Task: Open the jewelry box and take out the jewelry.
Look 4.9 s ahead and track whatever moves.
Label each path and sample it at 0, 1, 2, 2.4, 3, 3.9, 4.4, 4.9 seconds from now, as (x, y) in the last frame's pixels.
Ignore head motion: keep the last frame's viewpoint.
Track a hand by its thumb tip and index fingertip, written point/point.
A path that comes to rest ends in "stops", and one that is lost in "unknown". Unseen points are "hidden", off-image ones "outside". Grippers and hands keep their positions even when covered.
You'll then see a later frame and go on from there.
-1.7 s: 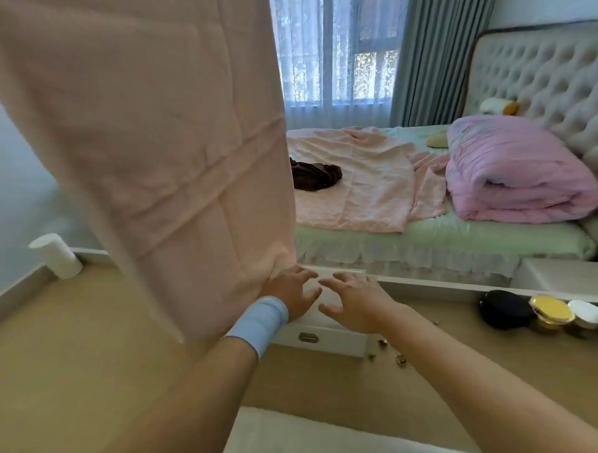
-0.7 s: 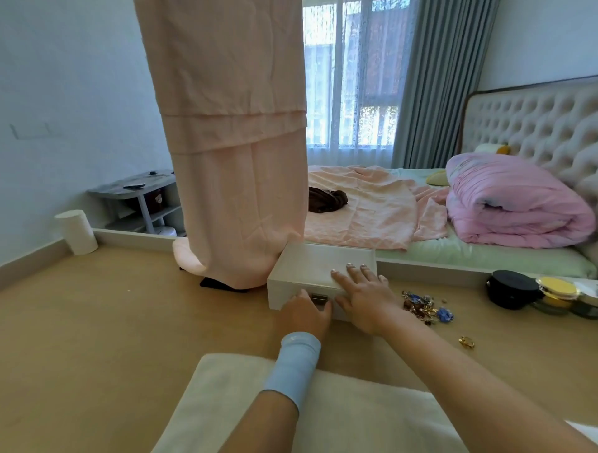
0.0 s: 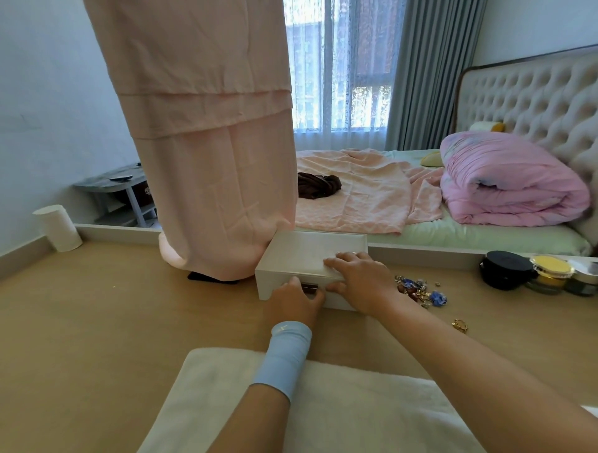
white jewelry box: (311, 267) (320, 247) stops
beige jewelry tray insert: hidden (319, 265) (319, 265) (320, 267) (319, 268) (330, 293) (326, 289) (320, 300)
left hand: (320, 284)/(302, 293) (317, 202)/(309, 176) (309, 250)/(307, 235) (307, 238)/(314, 236) (309, 233)/(313, 233) (329, 321)/(323, 260) (320, 325)/(315, 254) (309, 337)/(298, 271)
right hand: (325, 282)/(324, 256) (360, 212)/(358, 174) (341, 239)/(341, 221) (337, 239)/(334, 242) (338, 235)/(334, 240) (344, 253)/(341, 260) (337, 334)/(342, 253) (331, 339)/(345, 270)

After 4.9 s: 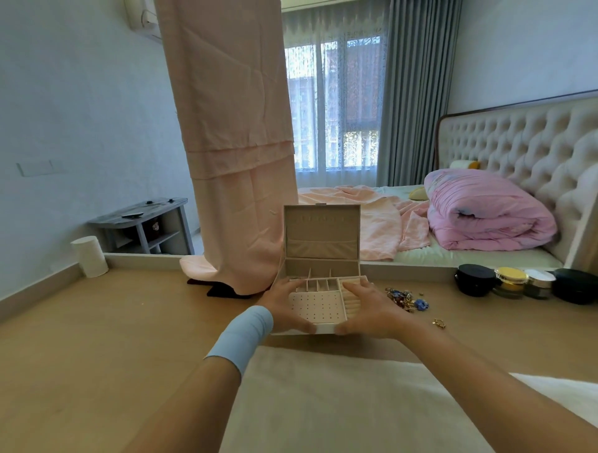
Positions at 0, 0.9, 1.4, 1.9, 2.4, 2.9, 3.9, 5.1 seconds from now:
beige jewelry tray insert: (322, 305) (314, 357) (314, 357) (314, 357) (314, 357) (314, 357) (314, 357) (322, 357)
tangled bunch of necklaces: hidden hidden (300, 276) (300, 276) (297, 276) (296, 259) (421, 332) (416, 349)
left hand: (315, 330)/(304, 280) (303, 306)/(299, 285) (307, 291)/(302, 301) (286, 275)/(298, 262) (284, 268)/(290, 262) (298, 268)/(301, 264) (415, 331)/(415, 328) (317, 387)/(295, 323)
right hand: (333, 331)/(342, 279) (331, 309)/(327, 290) (337, 293)/(330, 295) (316, 270)/(308, 273) (300, 281)/(297, 278) (304, 264)/(298, 263) (431, 331)/(422, 329) (342, 393)/(338, 328)

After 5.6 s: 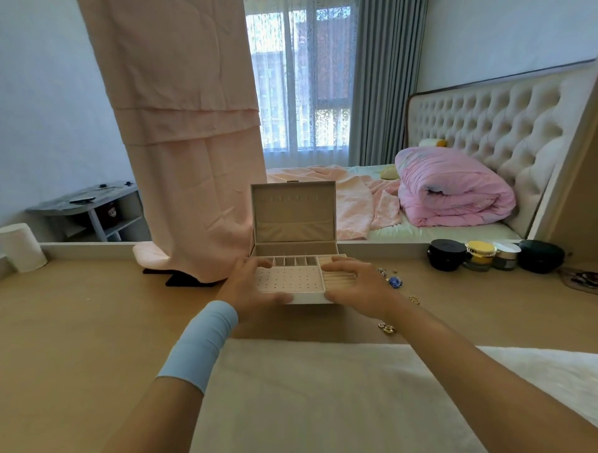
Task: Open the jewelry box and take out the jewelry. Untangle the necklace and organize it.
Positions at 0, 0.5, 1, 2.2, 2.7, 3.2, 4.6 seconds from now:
beige jewelry tray insert: (299, 278) (296, 257) (293, 262) (288, 259) stops
tangled bunch of necklaces: (388, 327) (388, 327) hidden (407, 327) (399, 330) stops
pile of colorful earrings and rings: (391, 278) (391, 278) (391, 278) (391, 278) (382, 276) (375, 261) (371, 266)
left hand: (292, 299)/(274, 265) (288, 274)/(280, 255) (292, 281)/(280, 259) (409, 334)/(412, 313) (400, 305)/(395, 289) (385, 281)/(385, 261) (372, 298)/(375, 285)
right hand: (323, 297)/(318, 269) (312, 270)/(310, 253) (309, 276)/(311, 255) (417, 323)/(399, 316) (401, 303)/(396, 284) (388, 273)/(382, 258) (369, 279)/(358, 275)

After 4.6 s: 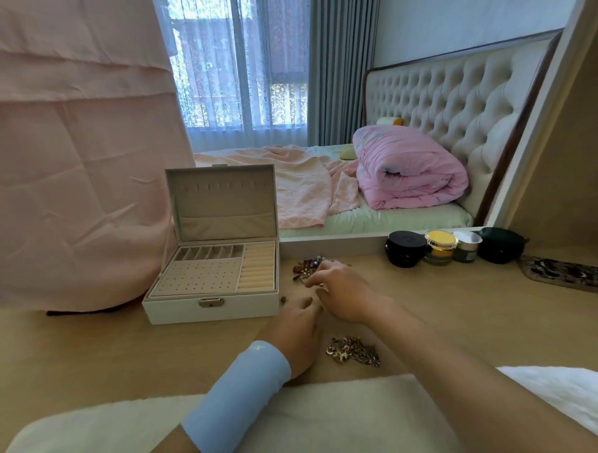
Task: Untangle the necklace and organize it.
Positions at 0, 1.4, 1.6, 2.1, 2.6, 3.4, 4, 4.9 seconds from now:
tangled bunch of necklaces: (352, 351) (341, 337) (352, 339) (342, 357) (345, 345) (340, 340) (326, 336) (325, 340)
left hand: (319, 318)/(324, 298) (342, 367)/(350, 349) (354, 362)/(353, 318) (337, 368)/(351, 341) (340, 363)/(337, 315) (353, 378)/(364, 342) (285, 316)/(297, 303) (333, 350)/(326, 344)
right hand: (317, 289)/(306, 283) (360, 350)/(349, 315) (358, 357)/(352, 311) (359, 369)/(339, 333) (362, 363)/(360, 318) (376, 349)/(366, 307) (340, 315)/(319, 307) (331, 342)/(327, 339)

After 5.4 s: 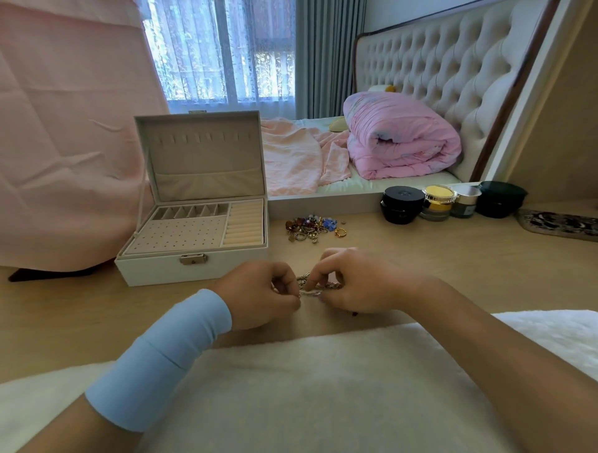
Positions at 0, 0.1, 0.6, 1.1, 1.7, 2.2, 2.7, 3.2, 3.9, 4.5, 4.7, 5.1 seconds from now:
tangled bunch of necklaces: (310, 285) (310, 285) (307, 288) (308, 290) (300, 287) (293, 288) (310, 293) (338, 301) (336, 302) (322, 298) stops
thin gold chain necklace: hidden hidden (305, 262) (298, 268) hidden hidden hidden hidden (358, 271) (362, 242) (364, 239) (370, 241)
left hand: (298, 300)/(299, 299) (295, 292)/(294, 290) (271, 246)/(265, 243) (272, 225)/(270, 229) (267, 282)/(265, 285) (273, 300)/(275, 296) (290, 310)/(290, 315) (321, 318)/(331, 276) (328, 276)/(335, 275) (346, 248)/(356, 255) (346, 247)/(353, 253) (342, 243)/(343, 250)
right hand: (315, 295)/(303, 289) (310, 300)/(302, 296) (312, 275)/(310, 278) (316, 273)/(301, 267) (324, 294)/(309, 285) (302, 299)/(300, 298) (332, 303)/(324, 300) (357, 288)/(340, 282) (362, 276)/(359, 269) (378, 214)/(372, 212) (386, 203)/(380, 198) (398, 195)/(395, 191)

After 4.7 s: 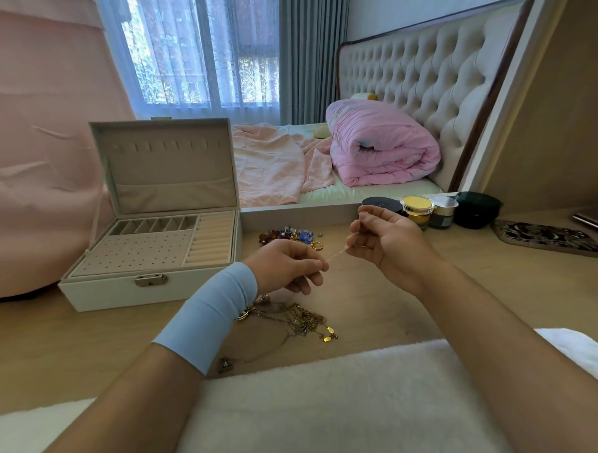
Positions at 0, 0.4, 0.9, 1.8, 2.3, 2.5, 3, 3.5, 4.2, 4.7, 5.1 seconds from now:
thin gold chain necklace: (337, 255) (340, 257) (333, 280) (330, 246) (372, 224) (391, 226) (394, 259) (391, 259) (389, 244) stops
left hand: (319, 263)/(326, 270) (314, 259)/(315, 267) (304, 263)/(307, 270) (303, 221)/(309, 228) (292, 212)/(294, 222) (301, 223)/(300, 229) (316, 253)/(317, 258) (346, 285)/(332, 255) (311, 250)/(311, 225) (298, 264)/(288, 236) (301, 260)/(297, 237)
right hand: (360, 217)/(354, 211) (373, 208)/(370, 203) (369, 270)/(357, 268) (329, 262)/(317, 258) (378, 248)/(374, 268) (405, 237)/(399, 251) (408, 250)/(404, 251) (383, 269)/(397, 245) (352, 257)/(350, 222) (298, 251)/(301, 237) (307, 243)/(305, 226)

